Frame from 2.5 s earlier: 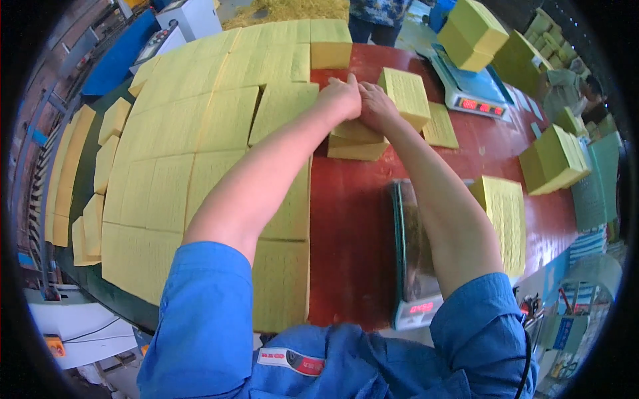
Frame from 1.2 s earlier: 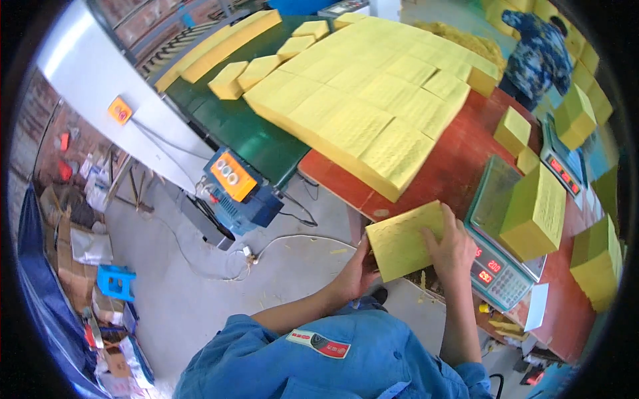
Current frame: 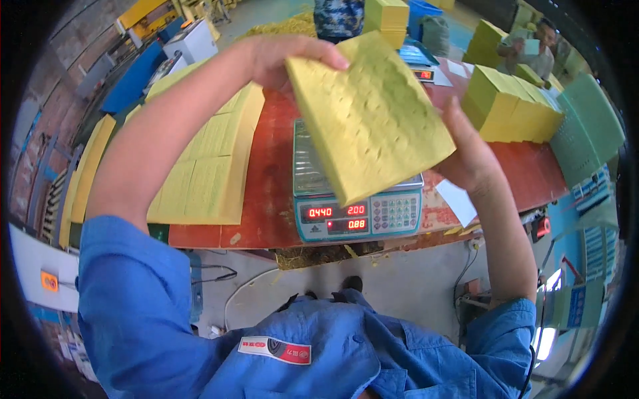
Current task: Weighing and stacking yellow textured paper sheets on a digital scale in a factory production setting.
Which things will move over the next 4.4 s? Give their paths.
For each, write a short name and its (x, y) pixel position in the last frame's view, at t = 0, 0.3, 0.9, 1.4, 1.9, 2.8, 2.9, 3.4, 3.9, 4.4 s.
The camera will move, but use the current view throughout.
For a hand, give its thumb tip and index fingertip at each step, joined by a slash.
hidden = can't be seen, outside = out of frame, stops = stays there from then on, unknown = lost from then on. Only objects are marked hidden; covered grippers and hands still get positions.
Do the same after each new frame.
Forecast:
thick block of yellow paper: (369, 115) (381, 97) (372, 96) (369, 97) (367, 99) (366, 106) stops
thick block of yellow paper: (359, 134) (359, 134) (359, 134) (359, 134) (361, 170) stops
left hand: (345, 66)/(351, 85) (366, 50)/(361, 70) (336, 41)/(356, 68) (324, 79)/(348, 87) (318, 100)/(343, 103) (245, 196)/(280, 180) (252, 190)/(287, 176) (252, 149)/(278, 144) (320, 87)/(320, 83) (327, 91)/(325, 87)
right hand: (454, 90)/(392, 103) (427, 74)/(399, 82) (411, 78)/(400, 91) (405, 80)/(405, 90) (392, 105)/(380, 110) (438, 211)/(412, 202) (438, 211)/(411, 203) (419, 230)/(393, 222) (383, 226)/(360, 220) (371, 223)/(357, 214)

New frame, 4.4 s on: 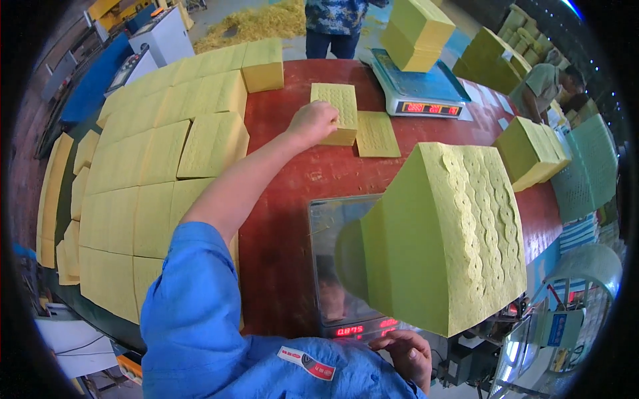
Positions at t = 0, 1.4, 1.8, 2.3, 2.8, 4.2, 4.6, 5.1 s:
thick block of yellow paper: (454, 234) (454, 234) (454, 234) (454, 234) (454, 234) (454, 234) (428, 229) (403, 246)
thick block of yellow paper: (379, 259) (379, 259) (379, 259) (379, 259) (379, 259) (379, 259) (379, 259) (393, 274)
thin bunch of yellow paper sheets: (335, 103) (369, 347) (447, 155) (441, 174) (434, 164) hidden (400, 145) (375, 205)
left hand: (334, 128)/(331, 122) (301, 378)/(305, 350) (427, 157)/(408, 181) (417, 184)/(405, 207) (418, 192)/(413, 214) (277, 290)/(297, 263) (473, 166)/(422, 158) (430, 236)/(403, 228)
right hand: (413, 356)/(392, 335) (421, 385)/(399, 356) (516, 203)/(513, 157) (498, 223)/(498, 184) (493, 218)/(497, 183) (504, 256)/(496, 237) (461, 196)/(444, 176) (442, 291)/(436, 275)

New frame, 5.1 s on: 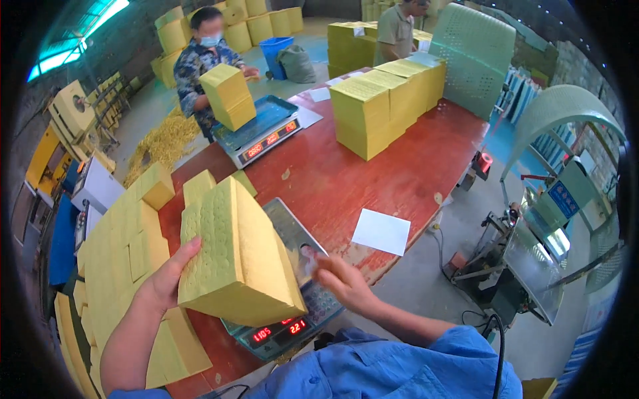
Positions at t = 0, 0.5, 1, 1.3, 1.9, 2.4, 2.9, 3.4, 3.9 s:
thick block of yellow paper: (230, 254) (281, 233) (301, 156) (315, 136) (311, 134) (305, 139) (303, 139) (302, 138) (303, 125)
thick block of yellow paper: (282, 279) (345, 248) (348, 171) (347, 161) (343, 163) (345, 162) (342, 164) (336, 165) (330, 156)
thin bunch of yellow paper sheets: (208, 239) (241, 229) (274, 151) (304, 125) (304, 123) (295, 126) (300, 132) (298, 130) (301, 117)
left hand: (194, 239)/(216, 244) (247, 216)/(265, 220) (293, 132)/(297, 144) (312, 115)/(314, 131) (282, 142)/(287, 159) (301, 162)/(305, 161) (304, 174)/(305, 175) (304, 169)/(304, 170) (294, 164)/(298, 162)
right hand: (321, 272)/(316, 261) (354, 250)/(336, 259) (350, 158)/(340, 172) (364, 158)/(356, 165) (397, 166)/(390, 165) (449, 93)/(447, 97) (444, 83)/(436, 84) stops

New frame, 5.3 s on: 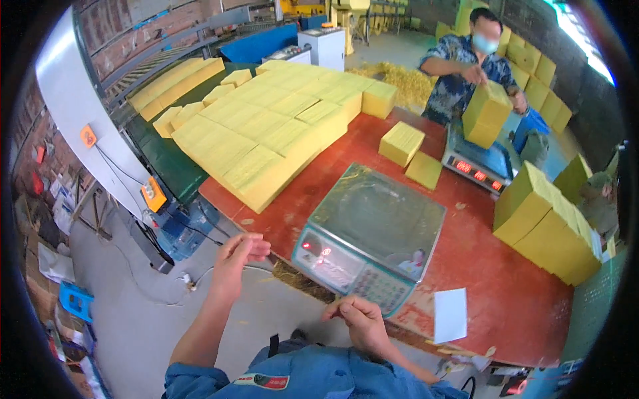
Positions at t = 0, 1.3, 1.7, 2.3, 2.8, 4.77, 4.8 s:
thick block of yellow paper: (258, 180) (248, 223) (374, 207) (402, 219) (416, 224) stops
thick block of yellow paper: (305, 147) (305, 147) (305, 147) (303, 143) (326, 187) (298, 233) (297, 235)
left hand: (250, 237)/(262, 238) (233, 231)/(246, 200) (339, 184)/(362, 192) (313, 146)/(297, 125) (307, 193)/(322, 163) (262, 245)/(284, 252) (261, 246)/(283, 252)
right hand: (343, 308)/(333, 314) (247, 261)/(250, 252) (348, 229)/(371, 204) (405, 223)/(408, 199) (312, 191)/(320, 164) (279, 190)/(293, 195) (280, 192)/(294, 198)

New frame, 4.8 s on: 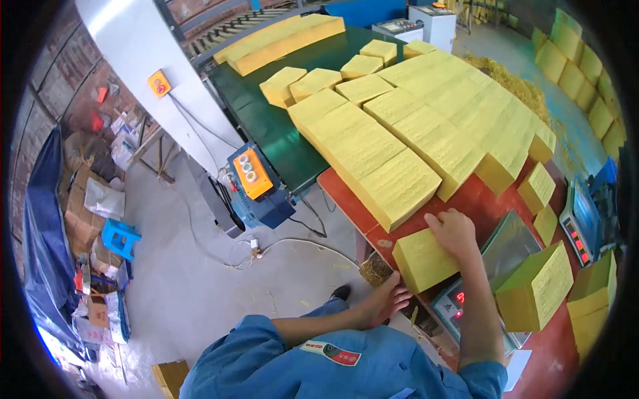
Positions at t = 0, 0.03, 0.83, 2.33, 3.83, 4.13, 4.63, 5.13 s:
thick block of yellow paper: (426, 259) (425, 261) (387, 268) (563, 256) (574, 262) stops
left hand: (395, 273)/(410, 279) (393, 273)/(409, 279) (338, 260)/(366, 270) (581, 232)/(568, 236) (449, 272)/(458, 273) (460, 252)/(466, 256) (538, 193)/(538, 190) (531, 192)/(531, 187)
right hand: (432, 216)/(441, 223) (431, 218)/(440, 226) (410, 257)/(422, 265) (575, 287)/(564, 279) (509, 374)/(502, 355) (512, 365)/(505, 348) (490, 358)/(475, 341) (481, 353)/(472, 338)

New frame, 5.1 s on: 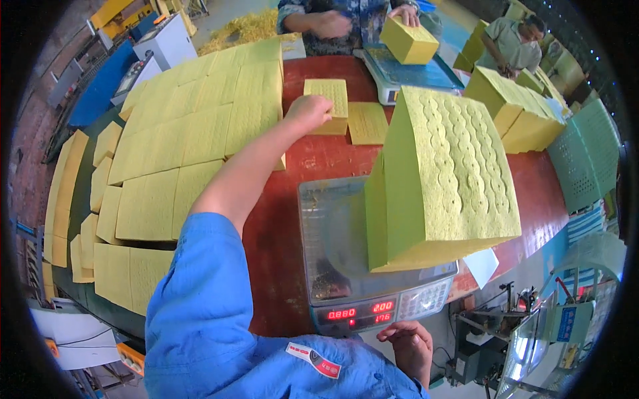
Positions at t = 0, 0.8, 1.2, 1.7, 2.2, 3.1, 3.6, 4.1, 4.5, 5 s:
thick block of yellow paper: (387, 219) (387, 219) (387, 219) (387, 219) (387, 219) (387, 219) (387, 219) (387, 219) (381, 249) (426, 259)
thick block of yellow paper: (451, 175) (451, 175) (451, 175) (451, 175) (451, 175) (451, 175) (451, 175) (451, 175) (424, 203) (471, 229)
thin bunch of yellow paper sheets: (326, 96) (311, 215) (317, 348) (461, 109) (448, 138) (460, 154) (460, 154) (460, 154) (445, 173) (484, 215)
left hand: (329, 118)/(323, 114) (285, 240)/(284, 235) (272, 371)/(263, 343) (412, 85)/(406, 101) (403, 117)/(392, 142) (279, 241)/(292, 260) (255, 330)/(272, 337) (282, 184)/(309, 192) (435, 162)/(417, 166) (465, 197)/(440, 199)
right hand: (417, 338)/(396, 326) (389, 315)/(348, 301) (357, 354)/(337, 332) (524, 156)/(512, 109) (497, 178)/(491, 135) (513, 269)/(508, 245) (466, 295)/(456, 287) (467, 224)/(459, 210) (437, 192)/(419, 182) (449, 281)/(423, 273)

